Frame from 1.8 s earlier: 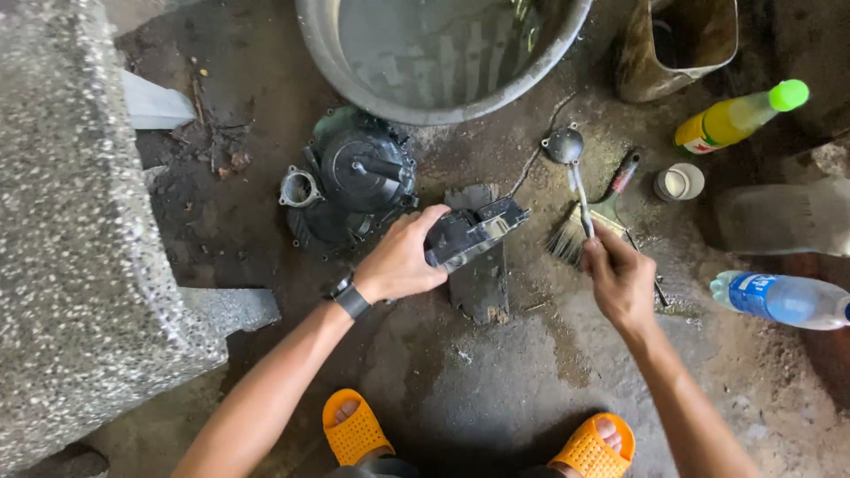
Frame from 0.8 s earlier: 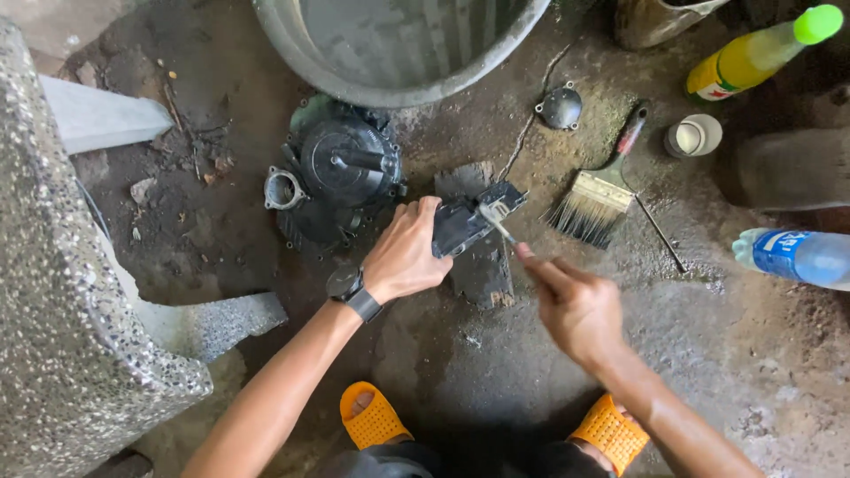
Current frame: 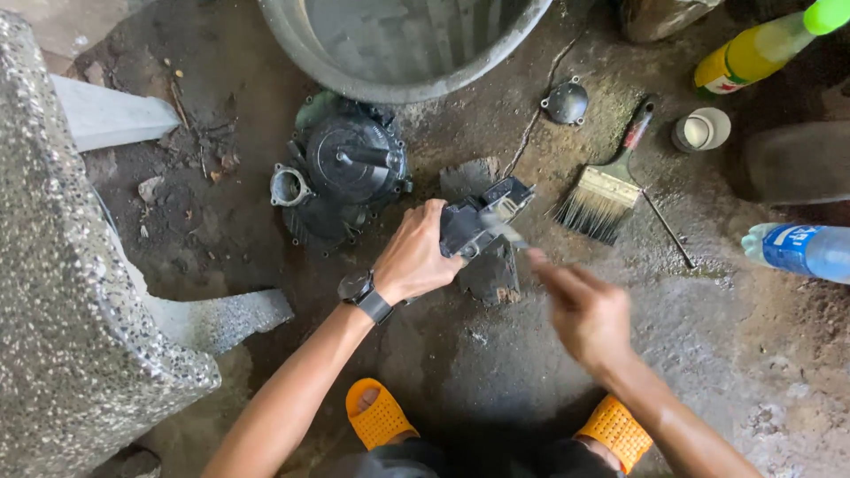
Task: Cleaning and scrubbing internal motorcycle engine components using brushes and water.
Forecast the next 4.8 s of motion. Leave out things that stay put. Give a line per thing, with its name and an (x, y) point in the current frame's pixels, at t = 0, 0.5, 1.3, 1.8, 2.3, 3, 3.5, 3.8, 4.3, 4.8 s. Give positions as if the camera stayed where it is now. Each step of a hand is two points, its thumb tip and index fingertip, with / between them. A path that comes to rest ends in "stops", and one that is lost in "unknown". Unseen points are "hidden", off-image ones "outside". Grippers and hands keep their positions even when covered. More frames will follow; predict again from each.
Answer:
black and silver engine side cover: (478, 222) (469, 222) (487, 224) (492, 226) (500, 241) (493, 237) (476, 235) (476, 240) (476, 239) (467, 234)
toothbrush: (518, 242) (474, 271) (519, 269) (491, 261) (521, 260) (514, 249) (513, 246) (530, 238) (543, 216) (531, 217)
left hand: (455, 255)/(441, 201) (453, 250)/(426, 197) (479, 266)/(456, 200) (484, 270)/(457, 202) (485, 284)/(468, 214) (475, 280)/(463, 213) (465, 274)/(446, 210) (465, 282)/(443, 217) (468, 282)/(442, 217) (463, 275)/(438, 215)
right hand: (537, 288)/(523, 273) (496, 303)/(478, 265) (550, 301)/(538, 275) (532, 282)/(515, 258) (543, 299)/(537, 286) (544, 291)/(532, 264) (552, 283)/(535, 252) (549, 266)/(537, 241) (560, 254)/(543, 229) (542, 265)/(534, 235)

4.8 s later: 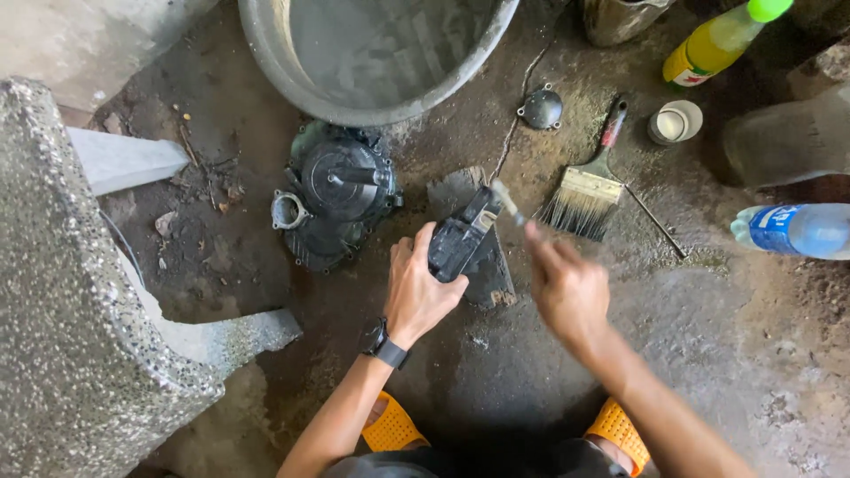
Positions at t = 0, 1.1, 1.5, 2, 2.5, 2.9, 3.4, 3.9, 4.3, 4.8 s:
black and silver engine side cover: (460, 236) (441, 249) (459, 226) (469, 205) (472, 220) (475, 202) (472, 205) (467, 210) (474, 223) (477, 238)
toothbrush: (518, 216) (517, 258) (516, 172) (504, 166) (547, 195) (488, 229) (498, 235) (537, 224) (486, 253) (525, 226)
left hand: (458, 275)/(431, 221) (418, 265)/(412, 230) (435, 250)/(427, 202) (468, 206)/(439, 149) (472, 213)/(444, 187) (483, 223)/(456, 187) (481, 229)/(454, 191) (471, 233)/(447, 198) (475, 249)/(448, 212) (479, 269)/(460, 231)
right hand: (532, 261)/(521, 233) (530, 279)/(528, 279) (502, 221)/(511, 214) (513, 192)/(515, 175) (568, 227)/(563, 199) (522, 266)/(508, 241) (532, 269)/(519, 249) (561, 261)/(553, 237) (520, 288)/(502, 262) (558, 260)/(543, 236)

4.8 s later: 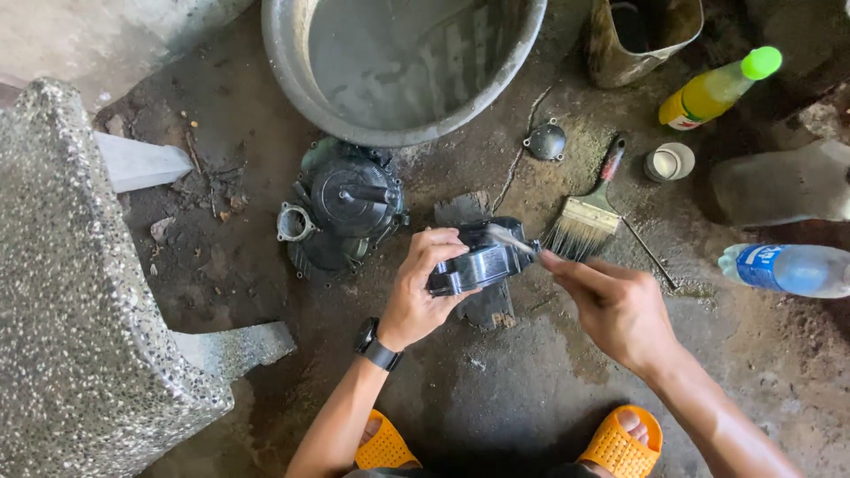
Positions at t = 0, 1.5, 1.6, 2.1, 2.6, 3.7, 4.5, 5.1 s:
black and silver engine side cover: (478, 259) (485, 277) (488, 279) (473, 264) (470, 262) (483, 242) (482, 230) (479, 230)
toothbrush: (526, 248) (521, 305) (538, 309) (519, 284) (514, 261) (521, 189) (528, 244) (517, 254)
left hand: (479, 289)/(462, 251) (449, 317)/(463, 297) (450, 317)/(463, 296) (458, 294)/(446, 257) (444, 283)/(446, 263) (521, 291)/(493, 253) (494, 256)/(471, 241) (495, 255)/(473, 240)
right hand: (558, 283)/(544, 259) (610, 363)/(547, 305) (627, 359)/(570, 309) (544, 320)/(534, 295) (549, 288)/(528, 260) (528, 206)/(516, 228) (561, 277)/(543, 256) (572, 281)/(531, 255)

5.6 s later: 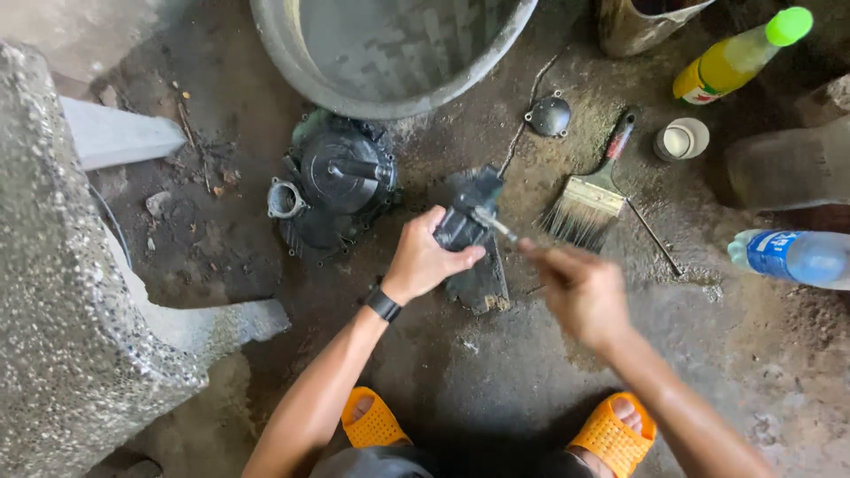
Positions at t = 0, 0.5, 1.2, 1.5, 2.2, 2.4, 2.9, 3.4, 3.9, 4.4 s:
black and silver engine side cover: (467, 215) (466, 222) (480, 217) (480, 219) (483, 225) (483, 230) (475, 226) (462, 226) (449, 232) (448, 234)
toothbrush: (507, 234) (486, 234) (519, 201) (500, 248) (495, 259) (488, 251) (502, 244) (481, 271) (455, 259) (452, 263)
left hand: (480, 253)/(459, 236) (481, 258)/(452, 244) (485, 253)/(459, 220) (466, 243)/(454, 244) (474, 248)/(458, 244) (474, 249)/(459, 246) (465, 243)/(453, 245) (446, 236)/(444, 240) (403, 216)/(414, 234) (400, 218)/(414, 235)
right hand: (559, 247)/(551, 253) (518, 256)/(509, 249) (539, 231)/(532, 214) (523, 282)/(515, 260) (525, 298)/(503, 268) (524, 291)/(499, 266) (529, 273)/(518, 256) (523, 291)/(508, 282) (478, 272)/(473, 267) (475, 278)/(463, 263)

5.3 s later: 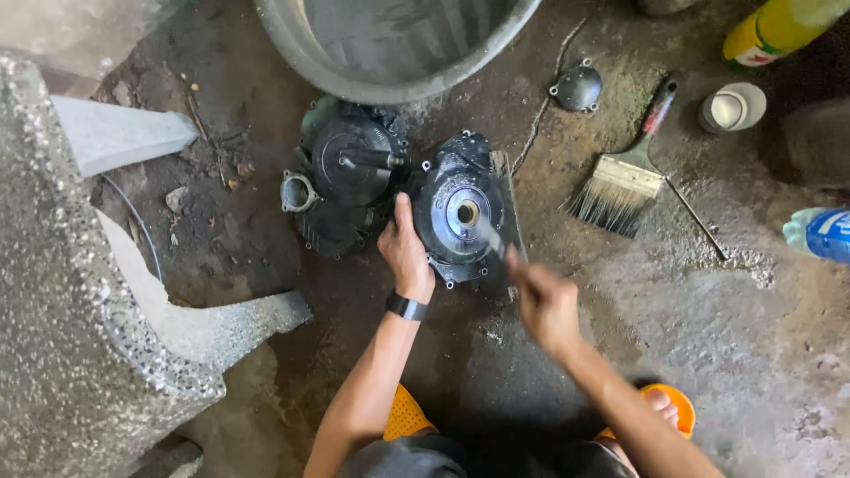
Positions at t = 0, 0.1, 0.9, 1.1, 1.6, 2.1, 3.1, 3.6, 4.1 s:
black and silver engine side cover: (460, 208) (459, 207) (463, 210) (468, 208) (471, 210) (472, 208) (467, 234) stops
toothbrush: (497, 244) (480, 240) (495, 276) (481, 268) (491, 259) (538, 275) (532, 260) (532, 229) (529, 218)
left hand: (402, 198)/(420, 202) (400, 202)/(420, 204) (403, 202)/(423, 200) (416, 203)/(433, 206) (426, 198)/(440, 211) (416, 200)/(434, 199) (409, 215)/(437, 212) (408, 224)/(438, 217) (409, 223)/(438, 217)
right hand: (516, 266)/(510, 270) (507, 259)/(502, 263) (528, 295)/(515, 279) (522, 303)/(496, 273) (545, 285)/(510, 257) (549, 301)/(542, 287) (549, 275)/(534, 253) (537, 263)/(534, 247) (541, 252)/(531, 230)

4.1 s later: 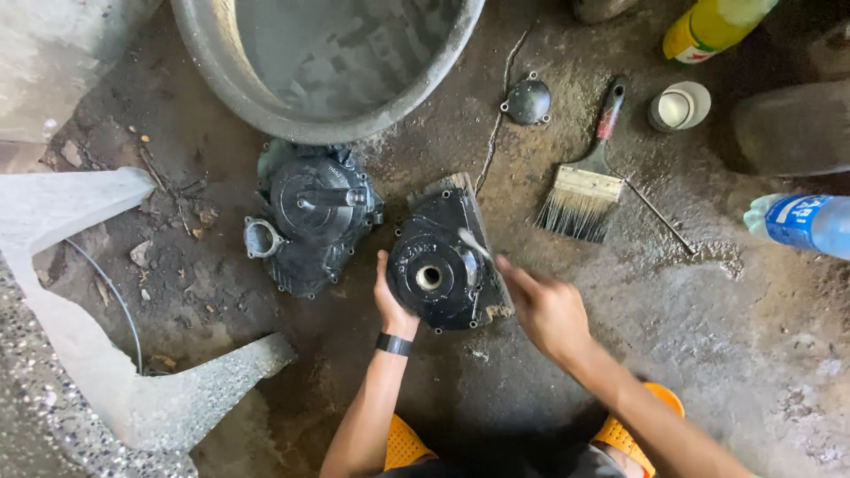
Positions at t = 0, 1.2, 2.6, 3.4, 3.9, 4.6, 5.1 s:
black and silver engine side cover: (434, 263) (451, 273) (492, 192) outside outside outside outside
toothbrush: (486, 255) (555, 264) (713, 462) hidden hidden hidden hidden
left hand: (378, 254)/(407, 244) (409, 277)/(402, 297) (458, 293)/(429, 298) outside outside outside outside
right hand: (509, 277)/(496, 255) (583, 284)/(580, 259) (586, 204)/(549, 205) outside outside outside outside

